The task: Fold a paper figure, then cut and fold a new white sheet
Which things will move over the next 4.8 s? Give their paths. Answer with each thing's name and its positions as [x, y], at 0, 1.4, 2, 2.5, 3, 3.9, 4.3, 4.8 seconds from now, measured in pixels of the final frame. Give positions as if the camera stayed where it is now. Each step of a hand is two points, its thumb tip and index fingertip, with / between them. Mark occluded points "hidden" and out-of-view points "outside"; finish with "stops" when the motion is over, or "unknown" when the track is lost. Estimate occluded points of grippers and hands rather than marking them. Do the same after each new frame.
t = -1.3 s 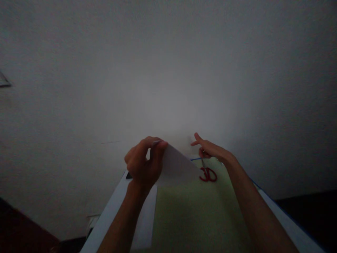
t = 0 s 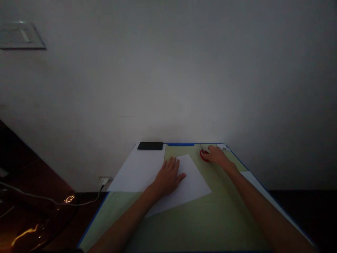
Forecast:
folded white paper sheet: [184, 183] [192, 189] [192, 189] [189, 186] [190, 187] [183, 195] [182, 194] [183, 191]
red-handled scissors: [204, 152] [208, 159] stops
left hand: [185, 174]/[179, 161] [139, 218]/[145, 216] [139, 231]/[152, 217] [148, 235]/[153, 220] [146, 236]/[152, 224] stops
right hand: [203, 154]/[207, 152] [157, 215]/[150, 211] [161, 218]/[152, 212] [157, 219]/[153, 212] [161, 205]/[162, 205] [174, 183]/[174, 183] [179, 174]/[175, 171] [186, 166]/[182, 163]

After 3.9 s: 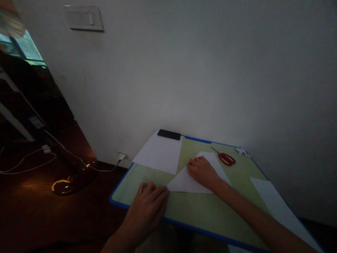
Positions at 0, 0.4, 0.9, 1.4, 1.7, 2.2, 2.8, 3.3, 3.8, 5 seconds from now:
left hand: [164, 200]/[171, 194] [164, 200]/[171, 194] [164, 200]/[171, 195] [165, 200]/[172, 194] [175, 184]/[177, 180] [193, 160]/[195, 158] [192, 161]/[191, 164] [187, 166]/[186, 170] [180, 171]/[182, 175] [166, 187]/[169, 188]
right hand: [190, 168]/[190, 169] [196, 162]/[192, 160] [202, 157]/[198, 154] [204, 155]/[201, 154] [200, 152]/[201, 153] stops

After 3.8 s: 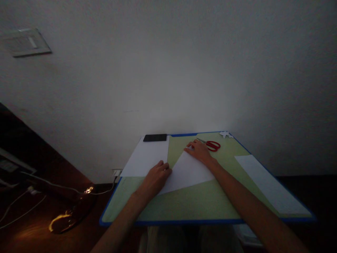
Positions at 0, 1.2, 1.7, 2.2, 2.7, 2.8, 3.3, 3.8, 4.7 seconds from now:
folded white paper sheet: [187, 170] [187, 170] [187, 171] [188, 171] [187, 171] [187, 171] [188, 171] [193, 170] [194, 169]
left hand: [168, 173]/[171, 176] [155, 194]/[159, 194] [146, 201]/[151, 201] [154, 197]/[159, 196] [149, 205]/[157, 203] [149, 205]/[156, 204] [149, 205]/[156, 203] [174, 181]/[186, 173] [180, 182]/[188, 173]
right hand: [186, 149]/[188, 147] [186, 149]/[188, 148] [186, 149]/[188, 148] [186, 149]/[188, 148] [186, 149]/[188, 147] [186, 149]/[188, 148] [187, 148]/[188, 147] [187, 148]/[188, 147] [183, 154]/[181, 156]

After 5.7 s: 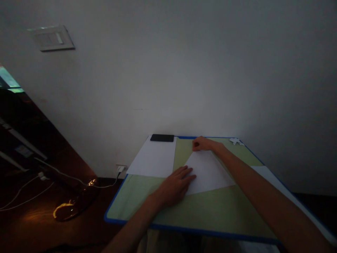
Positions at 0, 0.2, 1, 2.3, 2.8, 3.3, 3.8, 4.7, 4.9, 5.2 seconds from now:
folded white paper sheet: [205, 171] [205, 170] [202, 169] [198, 170] [194, 170] [196, 168] [190, 154] [193, 154] [196, 156] [207, 147]
red-handled scissors: hidden hidden [218, 150] [214, 150] [214, 153] [216, 152] [222, 153] [221, 157] [221, 158] [230, 154]
left hand: [187, 186]/[196, 177] [186, 186]/[196, 178] [192, 165]/[194, 159] [197, 163]/[190, 157] [195, 164]/[187, 148] [194, 154]/[189, 150] [184, 137]/[178, 135] [184, 136]/[180, 137] [186, 138]/[184, 141] [196, 147]/[195, 144]
right hand: [195, 149]/[195, 150] [196, 147]/[195, 148] [220, 155]/[221, 153] [210, 151]/[211, 145] [210, 155]/[211, 149] [211, 154]/[212, 149] [217, 155]/[214, 147] [216, 152]/[213, 153] [212, 155]/[213, 150] [220, 150]/[221, 148]

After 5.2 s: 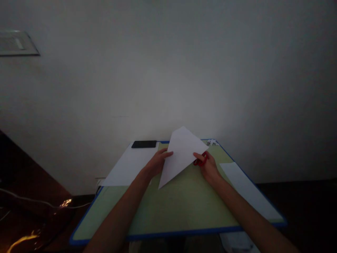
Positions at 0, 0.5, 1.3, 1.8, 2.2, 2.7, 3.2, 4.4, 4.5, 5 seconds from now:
folded white paper sheet: [183, 151] [177, 157] [164, 146] [170, 141] [172, 141] stops
red-handled scissors: [203, 157] [199, 157] [195, 162] stops
left hand: [173, 153]/[173, 150] [170, 160]/[168, 158] [158, 148]/[156, 145] [162, 145]/[159, 140] [163, 145]/[161, 141] [164, 145]/[162, 142] [166, 148]/[162, 139] stops
right hand: [194, 153]/[196, 151] [191, 154]/[194, 154] [189, 161]/[187, 163] [186, 164]/[184, 161] stops

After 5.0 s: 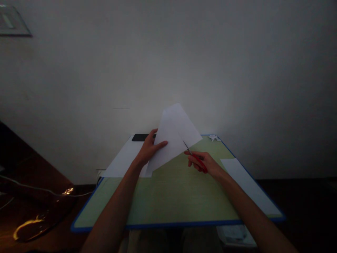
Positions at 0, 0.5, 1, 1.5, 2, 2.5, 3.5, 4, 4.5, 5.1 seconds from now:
right hand: [188, 156]/[183, 154] [187, 156]/[185, 161] [188, 157]/[185, 160] [187, 157]/[183, 155] [188, 159]/[184, 155] [187, 158]/[193, 165] stops

